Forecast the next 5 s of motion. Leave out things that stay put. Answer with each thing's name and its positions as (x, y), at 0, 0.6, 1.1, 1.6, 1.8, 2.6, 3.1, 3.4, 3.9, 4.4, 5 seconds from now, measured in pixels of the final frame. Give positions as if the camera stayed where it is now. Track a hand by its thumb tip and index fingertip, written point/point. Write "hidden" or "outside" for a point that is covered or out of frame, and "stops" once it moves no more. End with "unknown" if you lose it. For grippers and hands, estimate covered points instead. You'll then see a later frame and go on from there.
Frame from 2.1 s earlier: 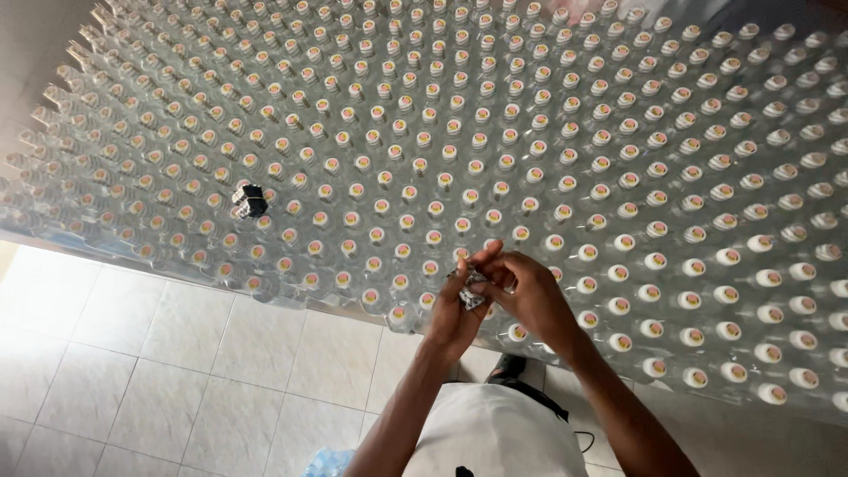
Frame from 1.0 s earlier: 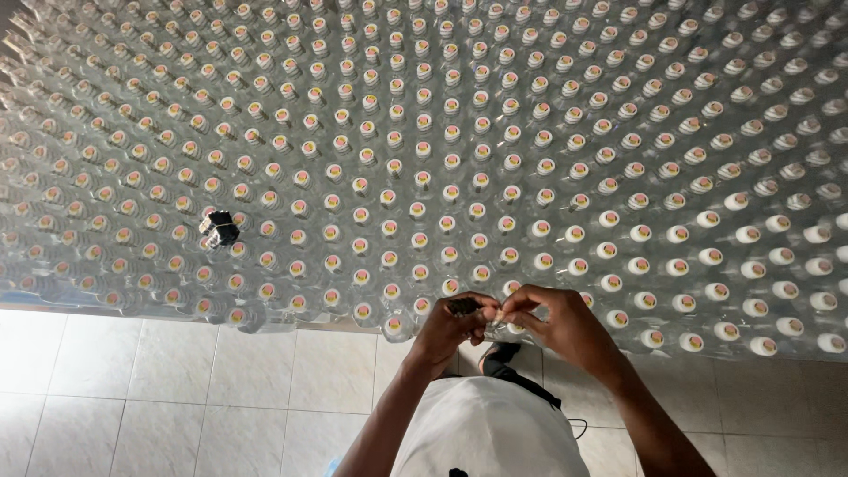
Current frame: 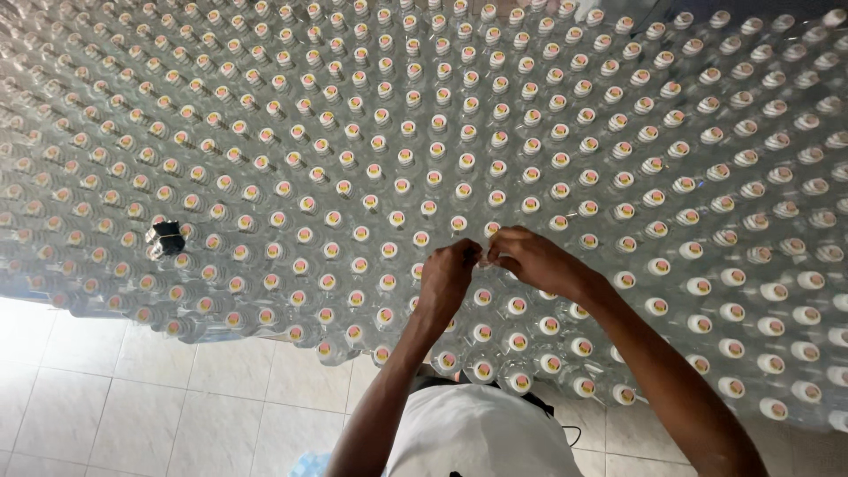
bundle of plastic cap seals: (466, 257) (449, 267) (386, 307) (348, 329) (339, 338) (380, 347) (415, 356) (364, 337) (362, 316) hidden hidden
clear plastic cap seal: (484, 258) (465, 257) (453, 255) hidden hidden hidden hidden hidden hidden hidden hidden
clear plastic cap seal: hidden hidden hidden hidden hidden (403, 364) (443, 374) (399, 337) (382, 311) stops
left hand: (475, 256)/(478, 253) (458, 269)/(462, 238) (406, 310)/(410, 289) (334, 299)/(360, 295) (324, 306)/(352, 299) (405, 343)/(409, 352) (447, 361)/(449, 364) (398, 332)/(397, 325) (372, 308)/(377, 303) (371, 327)/(378, 304) (383, 324)/(384, 304)
right hand: (496, 266)/(496, 263) (490, 273)/(481, 254) (485, 275)/(474, 254) (348, 337)/(361, 318) (349, 337)/(357, 324) (407, 373)/(405, 367) (451, 377)/(453, 376) (404, 348)/(409, 343) (391, 309)/(395, 307) (391, 320)/(384, 307) (390, 326)/(381, 312)

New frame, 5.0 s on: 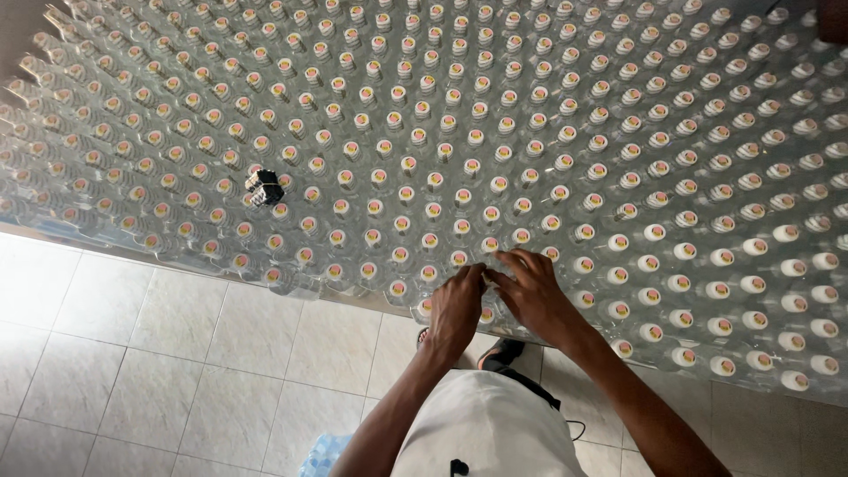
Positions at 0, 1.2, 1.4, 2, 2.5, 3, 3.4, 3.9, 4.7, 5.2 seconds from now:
bundle of plastic cap seals: hidden (439, 322) (438, 321) (444, 339) (441, 331) (436, 302) hidden hidden (384, 331) (416, 348)
clear plastic cap seal: hidden hidden hidden (471, 343) (480, 337) (461, 291) (460, 293) (461, 294) hidden hidden
left hand: (483, 289)/(484, 269) (426, 289)/(455, 276) (422, 287)/(452, 279) (475, 343)/(478, 338) (475, 328)/(472, 324) (452, 288)/(452, 283) (454, 298)/(455, 290) (462, 307)/(455, 287) (398, 314)/(410, 302) (409, 318)/(434, 299)
right hand: (497, 289)/(487, 275) (443, 312)/(448, 301) (444, 311)/(448, 304) (473, 347)/(474, 344) (489, 343)/(495, 341) (473, 287)/(476, 285) (474, 297)/(477, 293) (470, 300)/(469, 298) (456, 314)/(456, 296) (422, 340)/(430, 331)

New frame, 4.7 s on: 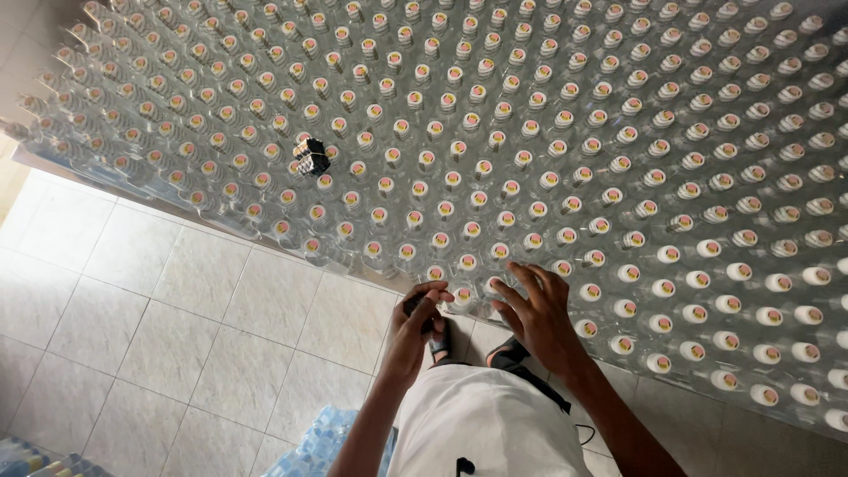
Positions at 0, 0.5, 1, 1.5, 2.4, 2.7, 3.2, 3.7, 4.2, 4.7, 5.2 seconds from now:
bundle of plastic cap seals: (417, 310) (452, 330) (450, 335) (446, 338) (386, 321) (401, 316) (427, 304) (427, 309) (427, 313) (427, 318) (451, 329)
clear plastic cap seal: hidden hidden hidden (475, 348) (423, 318) (440, 305) (465, 299) (466, 295) (462, 296) (460, 296) hidden
left hand: (434, 295)/(447, 284) (448, 299)/(474, 283) (435, 300)/(463, 299) (471, 339)/(477, 350) (413, 313)/(415, 317) (431, 310)/(429, 310) (461, 295)/(457, 291) (459, 292)/(459, 286) (467, 309)/(458, 287) (459, 312)/(450, 291) (438, 294)/(481, 281)
right hand: (492, 302)/(493, 283) (456, 324)/(465, 316) (459, 323)/(458, 315) (473, 350)/(484, 342) (466, 332)/(461, 299) (479, 319)/(470, 298) (473, 301)/(476, 300) (472, 290)/(478, 290) (470, 300)/(472, 298) (472, 302)/(463, 288) (456, 330)/(464, 319)

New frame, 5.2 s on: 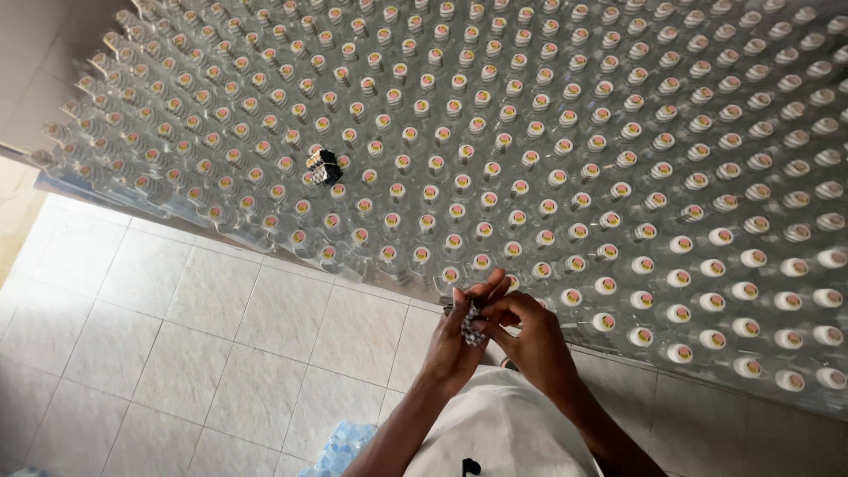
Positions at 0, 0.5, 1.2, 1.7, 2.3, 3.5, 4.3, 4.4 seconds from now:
bundle of plastic cap seals: (472, 323) (530, 317) (658, 297) (709, 244) (708, 218) (705, 250) (640, 300) (636, 302)
clear plastic cap seal: hidden hidden (708, 311) (774, 259) (743, 218) (752, 226) hidden hidden
left hand: (457, 289)/(499, 276) (515, 279)/(550, 285) (703, 317)/(686, 312) (752, 262)/(738, 256) (725, 222)/(731, 214) (724, 220)/(721, 219) (622, 261)/(665, 262) (619, 263)/(659, 267)
right hand: (476, 325)/(483, 315) (545, 310)/(543, 305) (719, 317)/(712, 304) (786, 265)/(786, 263) (750, 219)/(754, 215) (760, 236)/(756, 210) (651, 290)/(650, 284) (643, 294)/(643, 287)

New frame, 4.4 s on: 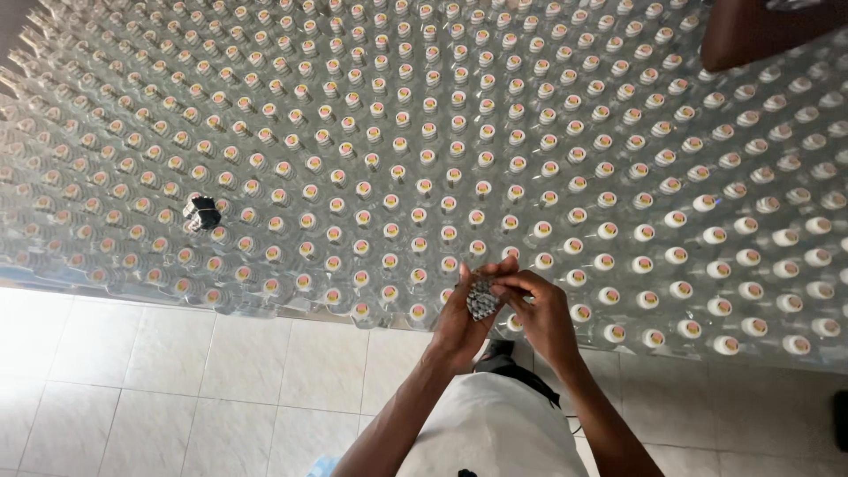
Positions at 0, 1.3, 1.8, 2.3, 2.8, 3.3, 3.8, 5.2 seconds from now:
bundle of plastic cap seals: (482, 299) (509, 276) (533, 217) hidden hidden hidden (472, 277) (441, 299)
clear plastic cap seal: hidden (553, 280) (554, 210) (549, 220) (546, 222) (543, 224) (546, 227) hidden
left hand: (462, 265)/(496, 263) (546, 271)/(540, 276) (550, 207)/(544, 211) (544, 219)/(536, 221) (541, 239)/(535, 228) (539, 241)/(532, 220) (481, 254)/(495, 248) (456, 282)/(471, 296)
right hand: (490, 290)/(491, 284) (566, 283)/(565, 282) (562, 210)/(567, 207) (555, 220)/(560, 217) (555, 222)/(556, 222) (551, 237)/(541, 215) (551, 233)/(545, 211) (476, 315)/(475, 313)

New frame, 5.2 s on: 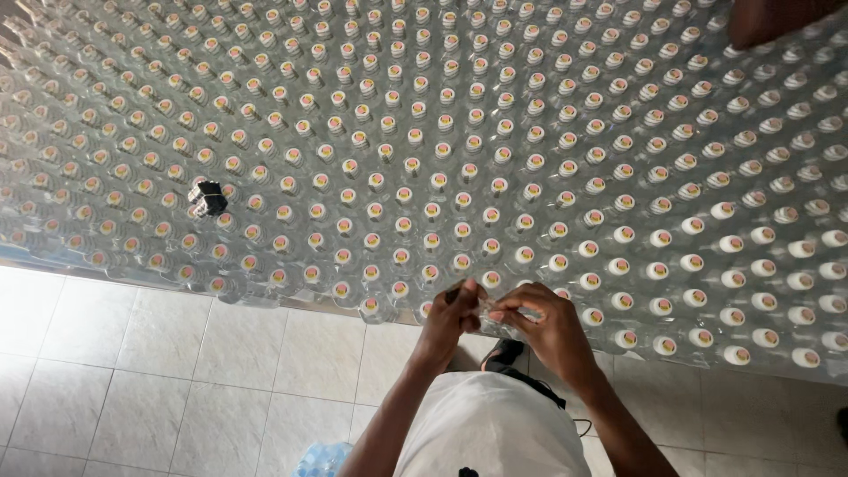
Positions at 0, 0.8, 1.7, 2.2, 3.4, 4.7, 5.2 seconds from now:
bundle of plastic cap seals: (454, 297) (502, 273) (504, 242) (500, 244) hidden (466, 284) (459, 300)
clear plastic cap seal: (485, 307) (540, 279) (527, 235) (525, 237) (527, 245) hidden hidden
left hand: (470, 281)/(485, 296) (530, 270)/(530, 275) (522, 236)/(518, 233) (520, 236)/(518, 232) (519, 251)/(525, 240) (455, 257)/(477, 248) (437, 270)/(466, 259)
right hand: (492, 315)/(491, 314) (550, 285)/(552, 275) (538, 233)/(533, 229) (537, 236)/(532, 230) (539, 244)/(534, 236) (520, 267)/(510, 241) (463, 294)/(465, 287)

